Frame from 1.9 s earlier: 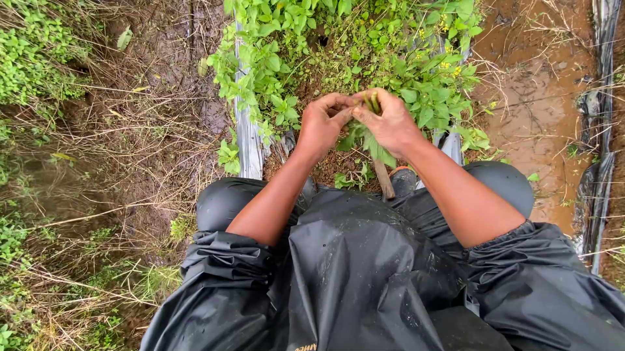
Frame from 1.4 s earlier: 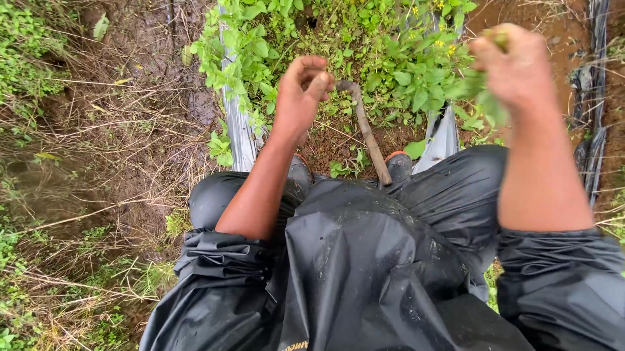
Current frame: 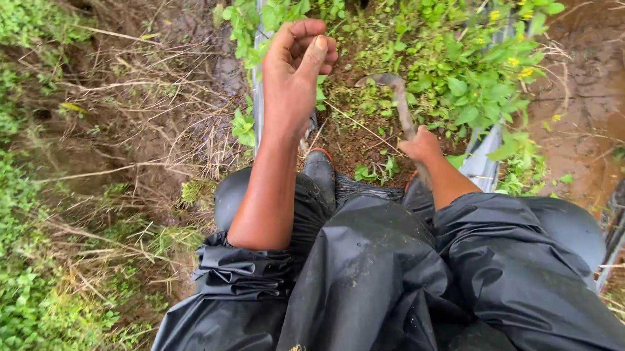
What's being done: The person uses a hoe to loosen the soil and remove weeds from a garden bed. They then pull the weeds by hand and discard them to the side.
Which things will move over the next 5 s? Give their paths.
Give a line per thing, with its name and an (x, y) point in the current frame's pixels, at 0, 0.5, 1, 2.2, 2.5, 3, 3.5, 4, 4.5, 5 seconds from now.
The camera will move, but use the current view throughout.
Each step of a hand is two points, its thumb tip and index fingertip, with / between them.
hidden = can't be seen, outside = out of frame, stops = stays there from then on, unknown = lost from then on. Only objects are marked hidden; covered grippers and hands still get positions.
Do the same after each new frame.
curved hand hoe with wooden handle: (406, 119) (408, 82) (319, 96) (325, 81) (322, 66) (307, 35) (315, 38) (353, 50) (427, 63) (410, 74)
left hand: (321, 41)/(322, 31) (384, 106)/(369, 101) (323, 87)/(309, 78) (337, 81)/(320, 74) (338, 71)/(313, 76) (326, 56)/(305, 62) (334, 58)/(312, 63) (347, 62)/(316, 47) (340, 56)/(323, 45) (334, 48)/(320, 39)
right hand: (400, 144)/(422, 129) (408, 118)/(419, 104) (370, 102)/(372, 110) (403, 121)/(401, 123) (385, 109)/(380, 111) (381, 116)/(379, 117) (360, 95)/(367, 91) (353, 87)/(353, 73) (410, 86)/(417, 85) (402, 96)/(413, 90)

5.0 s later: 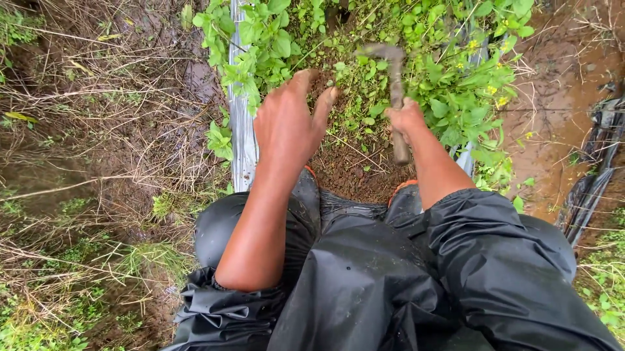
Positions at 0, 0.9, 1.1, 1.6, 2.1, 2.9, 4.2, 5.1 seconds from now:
curved hand hoe with wooden handle: (396, 93) (411, 87) (390, 97) (411, 83) (385, 86) (385, 69) (397, 69) (395, 88)
left hand: (332, 90)/(315, 76) (340, 88)/(320, 76) (335, 88)/(316, 77) (333, 83)/(313, 73) (329, 81)/(309, 70) (319, 78)/(299, 67) (321, 79)/(301, 71) (325, 84)/(306, 74)
right hand: (389, 113)/(398, 106) (401, 109)/(408, 103) (395, 123)/(404, 108) (392, 106)/(405, 104) (379, 112)/(389, 98) (372, 96)/(384, 87) (387, 97)/(396, 93) (401, 116)/(408, 96)

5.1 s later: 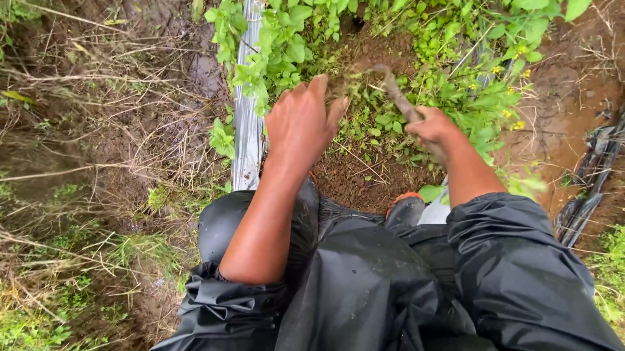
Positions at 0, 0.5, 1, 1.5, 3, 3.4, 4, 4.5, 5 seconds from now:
curved hand hoe with wooden handle: (403, 103) (417, 119) (416, 125) (406, 130) (412, 149) (412, 156) (408, 156) (417, 155) (404, 165)
left hand: (343, 99)/(324, 87) (356, 110)/(336, 94) (358, 125)/(340, 105) (363, 121)/(339, 109) (375, 141)/(351, 122) (376, 143)/(351, 125) (378, 147)/(355, 128) (380, 147)/(357, 127) (386, 150)/(365, 133)
right hand: (407, 131)/(415, 112) (409, 142)/(414, 131) (413, 148)/(426, 131) (398, 156)/(415, 133) (407, 179)/(413, 158) (409, 186)/(423, 163) (407, 189)/(418, 163) (412, 186)/(421, 164) (409, 196)/(418, 172)

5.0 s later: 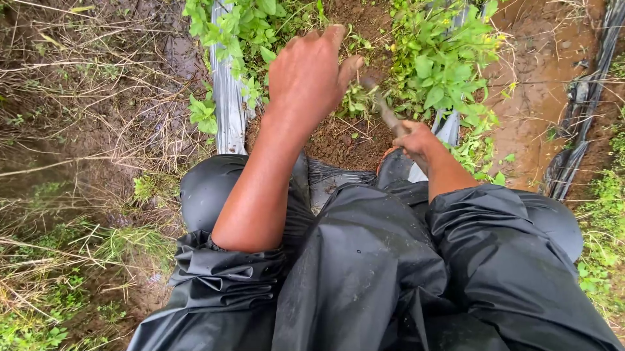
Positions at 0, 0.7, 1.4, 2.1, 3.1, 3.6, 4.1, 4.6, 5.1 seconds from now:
curved hand hoe with wooden handle: (387, 115) (408, 114) (409, 118) (369, 94) (346, 34) (370, 103) (394, 68) (377, 71) (368, 73)
left hand: (360, 61)/(336, 46) (361, 65)/(337, 46) (361, 68)/(337, 50) (321, 50)/(298, 27) (280, 40)/(251, 21) (295, 43)/(267, 31) (306, 50)/(278, 28) stops
right hand: (395, 144)/(402, 121) (406, 146)/(421, 124) (408, 147)/(420, 132) (370, 122)/(377, 101) (342, 56)/(347, 50) (392, 121)/(383, 99) (384, 93)/(396, 82) (380, 95)/(388, 76) (371, 99)/(383, 75)

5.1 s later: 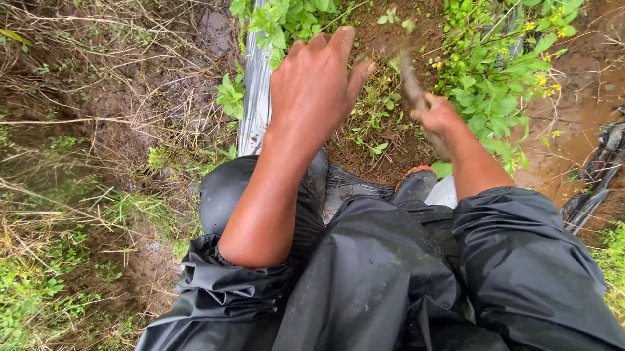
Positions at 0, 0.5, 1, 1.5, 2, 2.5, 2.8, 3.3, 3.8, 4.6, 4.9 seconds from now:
curved hand hoe with wooden handle: (413, 90) (413, 89) (411, 84) (411, 95) (412, 109) (446, 77) (432, 45) (406, 132) (408, 126) (417, 120) (429, 111)
left hand: (372, 67)/(346, 42) (374, 67)/(348, 44) (373, 69)/(349, 43) (376, 68)/(352, 39) (379, 70)/(353, 50) (380, 75)/(356, 51) (373, 74)/(352, 48) (385, 77)/(359, 60) stops
right hand: (412, 118)/(428, 94) (409, 113)/(422, 90) (407, 110)/(417, 91) (421, 121)/(427, 94) (417, 135)/(423, 104) (429, 100)/(446, 86) (417, 63)/(423, 58) (418, 155)/(415, 130) (412, 151)/(418, 127) (417, 148)/(430, 122) (419, 137)/(436, 118)

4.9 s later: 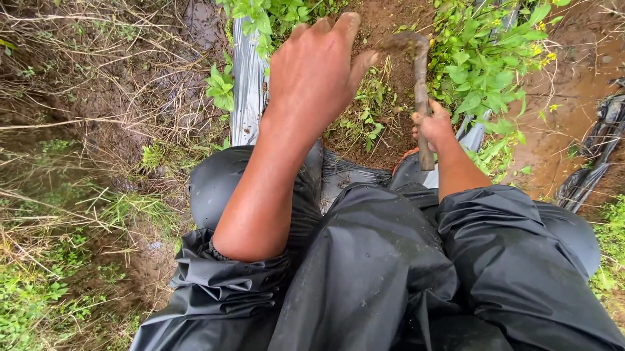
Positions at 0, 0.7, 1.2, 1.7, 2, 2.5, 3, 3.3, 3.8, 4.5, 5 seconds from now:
clump of small uprooted weeds: (365, 111) (365, 111) (366, 109) (376, 96) (378, 99) (378, 106) (374, 93) (375, 97) (374, 84) (418, 98) hidden
left hand: (374, 56)/(348, 33) (363, 60)/(340, 36) (357, 61)/(339, 36) (360, 63)/(341, 32) (358, 62)/(340, 33) (362, 66)/(342, 38) (364, 59)/(343, 35) (362, 63)/(346, 31) (362, 62)/(344, 35) (377, 67)/(351, 44) (384, 74)/(362, 48)
right hand: (413, 119)/(430, 98) (351, 101)/(368, 63) (363, 108)/(363, 92) (331, 118)/(340, 80) (378, 100)/(366, 100) (382, 123)/(361, 93) (351, 129)/(357, 97) (369, 148)/(353, 99) (376, 102)/(364, 97) (432, 116)/(413, 96) (415, 109)/(429, 115)

